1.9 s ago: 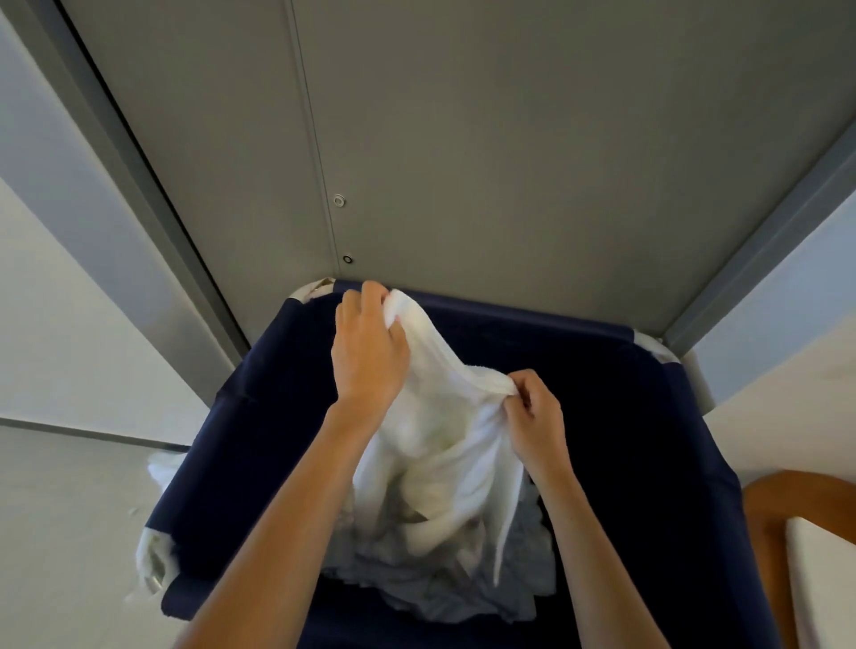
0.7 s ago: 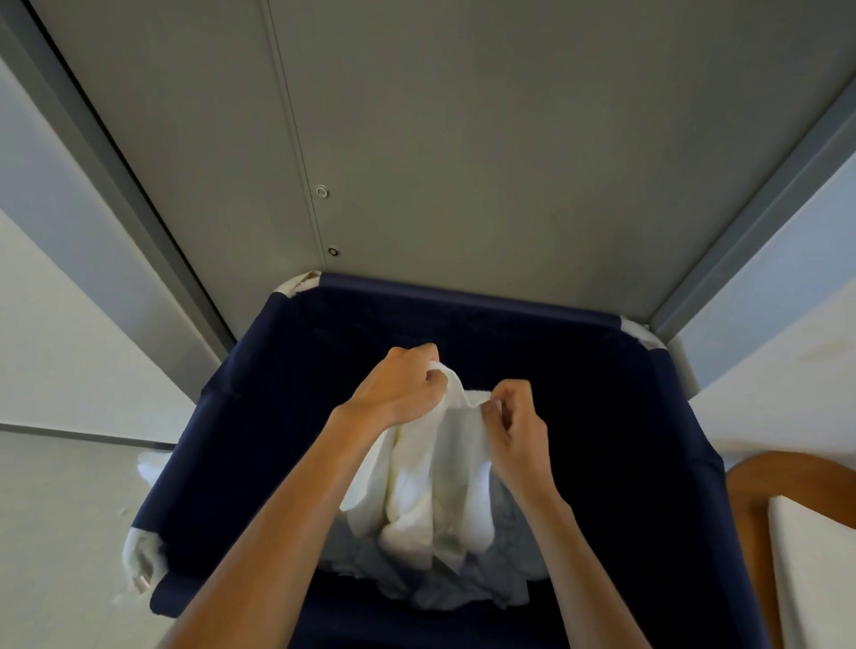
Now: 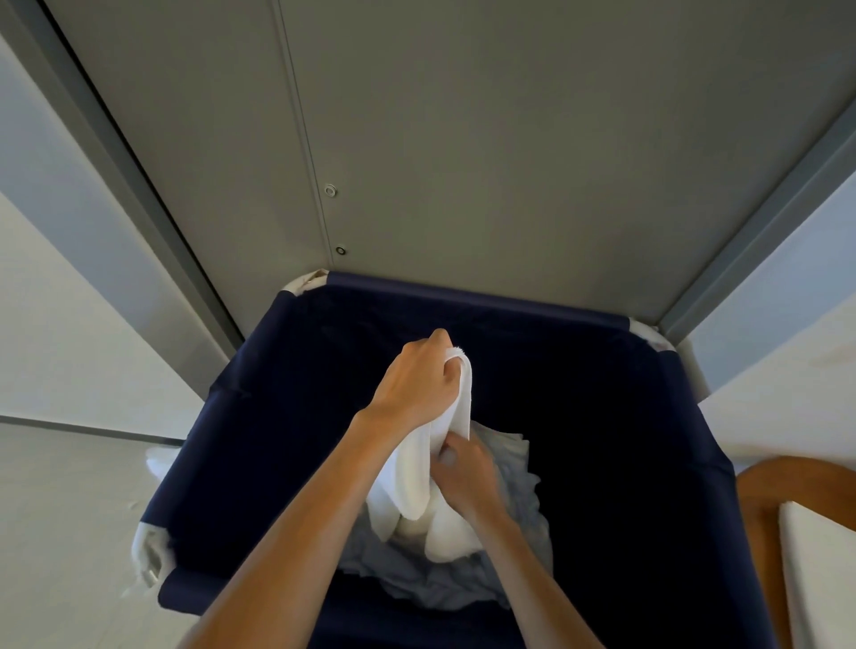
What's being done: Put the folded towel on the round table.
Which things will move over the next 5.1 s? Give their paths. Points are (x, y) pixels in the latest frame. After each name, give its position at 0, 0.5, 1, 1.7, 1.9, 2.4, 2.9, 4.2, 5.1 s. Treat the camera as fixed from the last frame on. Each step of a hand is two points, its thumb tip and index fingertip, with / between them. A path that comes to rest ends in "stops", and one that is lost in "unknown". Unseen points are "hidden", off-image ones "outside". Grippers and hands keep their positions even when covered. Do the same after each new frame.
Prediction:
white towel: (417, 466) (442, 443) (450, 479) (436, 483) (442, 483) (432, 481) (431, 481) (426, 509) (450, 492)
left hand: (448, 356)/(446, 361) (384, 346)/(381, 350) (465, 396)/(468, 393) (404, 397)/(419, 395) (397, 401)/(412, 399) (394, 403)/(408, 400) (387, 406)/(402, 404) (471, 450)/(475, 439) (437, 409)/(447, 411)
right hand: (425, 447)/(429, 455) (520, 400)/(522, 406) (472, 382)/(466, 382) (468, 448)/(481, 439) (487, 464)/(486, 457) (484, 460)/(479, 457) (489, 475)/(493, 465) (486, 451)/(475, 454) (510, 458)/(503, 458)

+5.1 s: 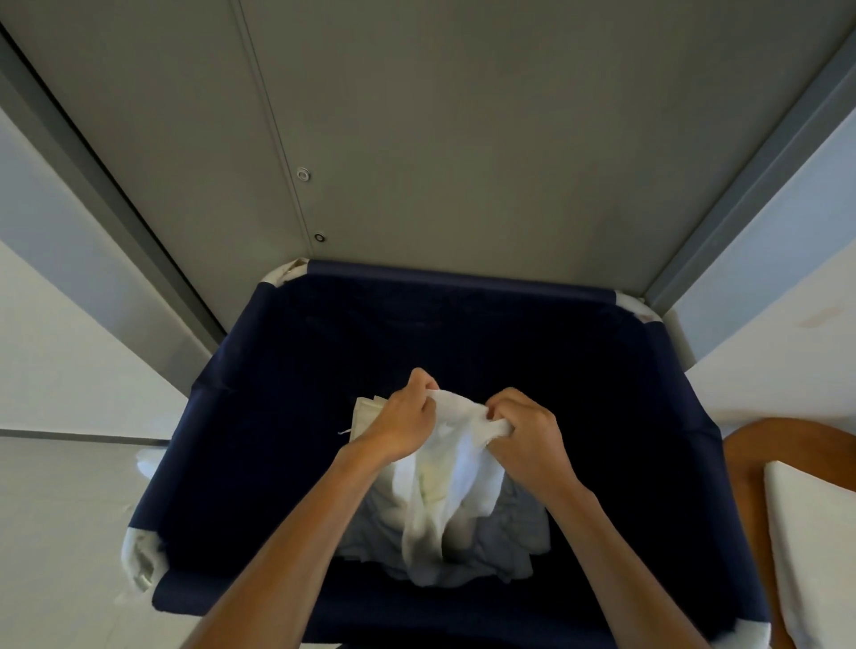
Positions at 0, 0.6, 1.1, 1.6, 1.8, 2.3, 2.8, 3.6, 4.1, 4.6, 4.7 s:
white towel: (441, 475) (455, 483) (454, 474) (455, 479) (454, 484) (447, 488) (453, 495) (456, 485) (469, 492) stops
left hand: (425, 393)/(434, 394) (467, 395)/(463, 415) (463, 417)/(458, 418) (451, 381)/(448, 399) (471, 388)/(475, 406) (474, 398)/(486, 411) (473, 429)/(472, 411) (423, 398)/(435, 395) (484, 415)/(468, 411) (464, 420)/(467, 412) (471, 424)/(471, 417)
right hand: (500, 438)/(494, 437) (481, 435)/(481, 429) (496, 419)/(499, 421) (485, 419)/(475, 429) (478, 415)/(462, 412) (476, 415)/(481, 412) (492, 406)/(490, 416) (502, 397)/(494, 403) stops

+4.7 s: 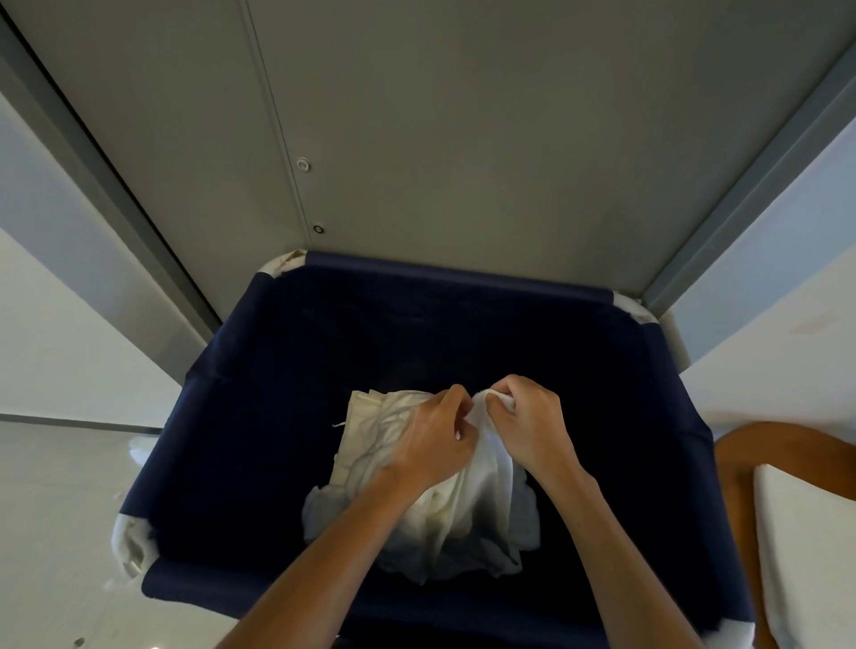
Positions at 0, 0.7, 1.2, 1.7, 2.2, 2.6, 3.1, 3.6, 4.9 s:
white towel: (464, 488) (466, 476) (462, 456) (474, 454) (480, 460) (479, 459) (492, 463) (487, 475) (444, 464)
left hand: (466, 420)/(466, 413) (434, 405)/(443, 408) (415, 414)/(424, 404) (461, 436)/(439, 438) (478, 424)/(469, 422) (463, 419)/(461, 426) (491, 430)/(483, 437) (479, 415)/(470, 412) (406, 416)/(408, 414)
right hand: (495, 396)/(490, 406) (503, 394)/(492, 396) (540, 372)/(530, 369) (535, 369)/(526, 363) (515, 376)/(507, 374) (524, 372)/(515, 369) (518, 375)/(509, 377) (499, 388)/(491, 389) (497, 388)/(489, 392)

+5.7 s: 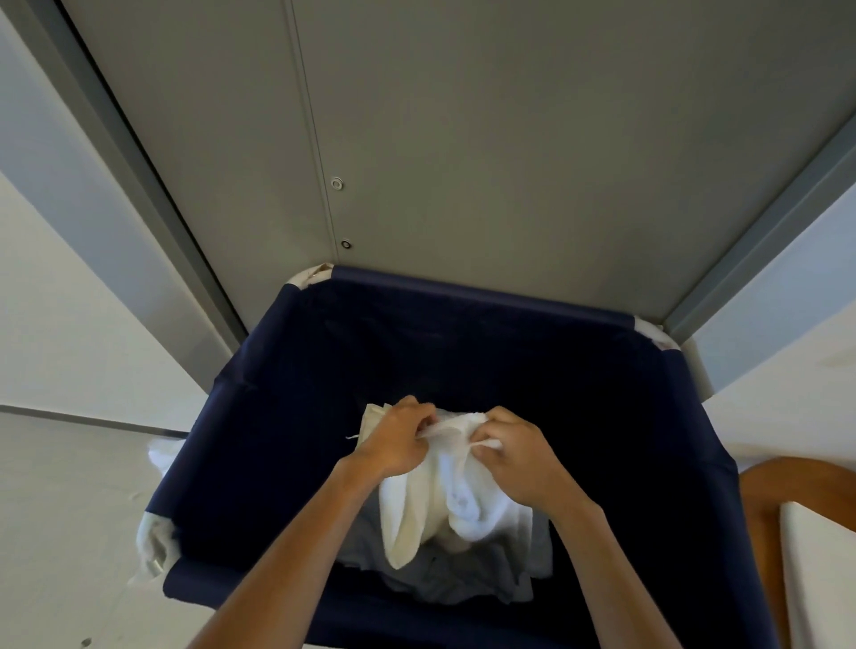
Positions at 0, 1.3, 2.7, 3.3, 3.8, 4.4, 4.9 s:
white towel: (448, 488) (474, 467) (467, 481) (458, 504) (473, 487) (453, 455) (453, 393)
left hand: (417, 436)/(432, 431) (347, 464)/(345, 453) (445, 426)/(448, 444) (481, 443)/(493, 443) (422, 469)/(416, 479) (326, 377)/(352, 365) (333, 302)/(357, 283)
right hand: (476, 440)/(472, 447) (566, 413)/(560, 415) (515, 428)/(510, 441) (477, 448)/(482, 443) (518, 446)/(505, 444) (581, 417)/(571, 406) (629, 370)/(624, 351)

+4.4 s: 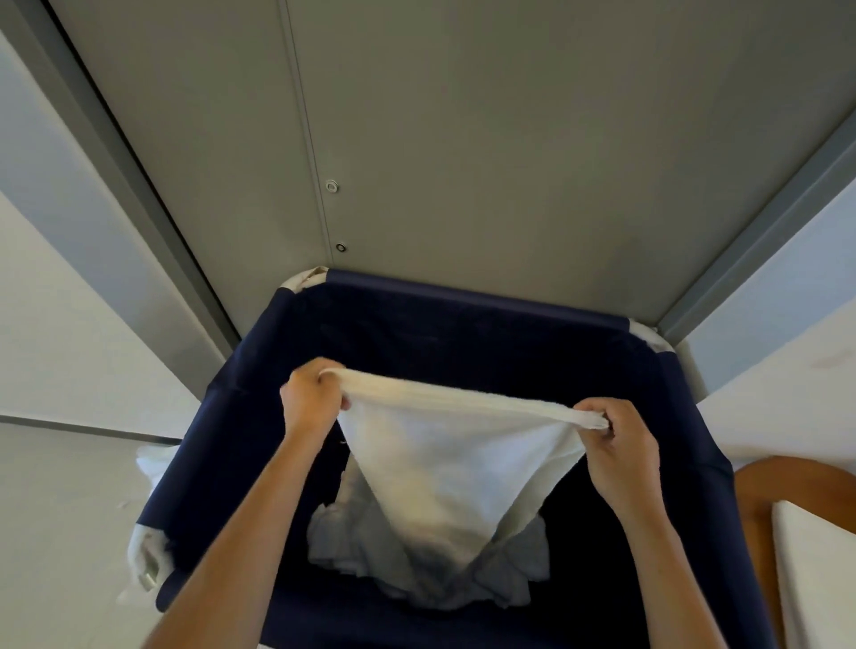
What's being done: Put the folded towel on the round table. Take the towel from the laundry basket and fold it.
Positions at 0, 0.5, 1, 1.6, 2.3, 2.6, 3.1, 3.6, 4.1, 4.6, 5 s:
white towel: (455, 462) (453, 398) (443, 426) (454, 390) (473, 423) (493, 438) (613, 463) outside outside outside outside
left hand: (324, 383)/(350, 371) (333, 307)/(357, 289) (351, 316)/(385, 301) (339, 298)/(332, 278) (385, 339)/(370, 324) (400, 355)/(398, 344) (544, 325)/(524, 317) outside outside outside outside
right hand: (583, 422)/(573, 410) (630, 375)/(626, 356) (563, 370)/(558, 357) (600, 338)/(600, 331) (619, 399)/(634, 387) (653, 425)/(663, 422) outside outside outside outside outside

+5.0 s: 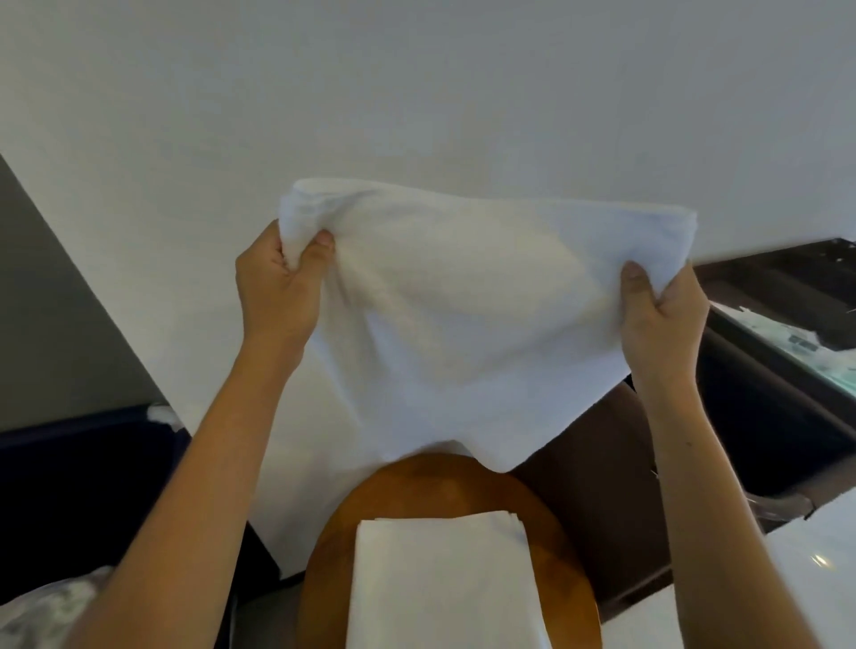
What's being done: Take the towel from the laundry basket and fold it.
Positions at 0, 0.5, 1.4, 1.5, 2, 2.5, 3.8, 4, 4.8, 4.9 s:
white towel: (475, 314) (477, 461) (461, 640) (458, 638) (412, 606) (412, 606) (412, 606) (412, 606) hidden hidden
left hand: (324, 231)/(325, 231) (349, 388)/(356, 391) (358, 571)/(357, 577) (360, 559)/(357, 559) (366, 524)/(367, 518) (383, 629)/(389, 623) outside outside outside outside
right hand: (634, 259)/(632, 249) (626, 407)/(619, 398) (569, 579)/(567, 574) (559, 567)/(558, 568) (532, 515)/(526, 510) (471, 590)/(471, 585) outside outside outside outside

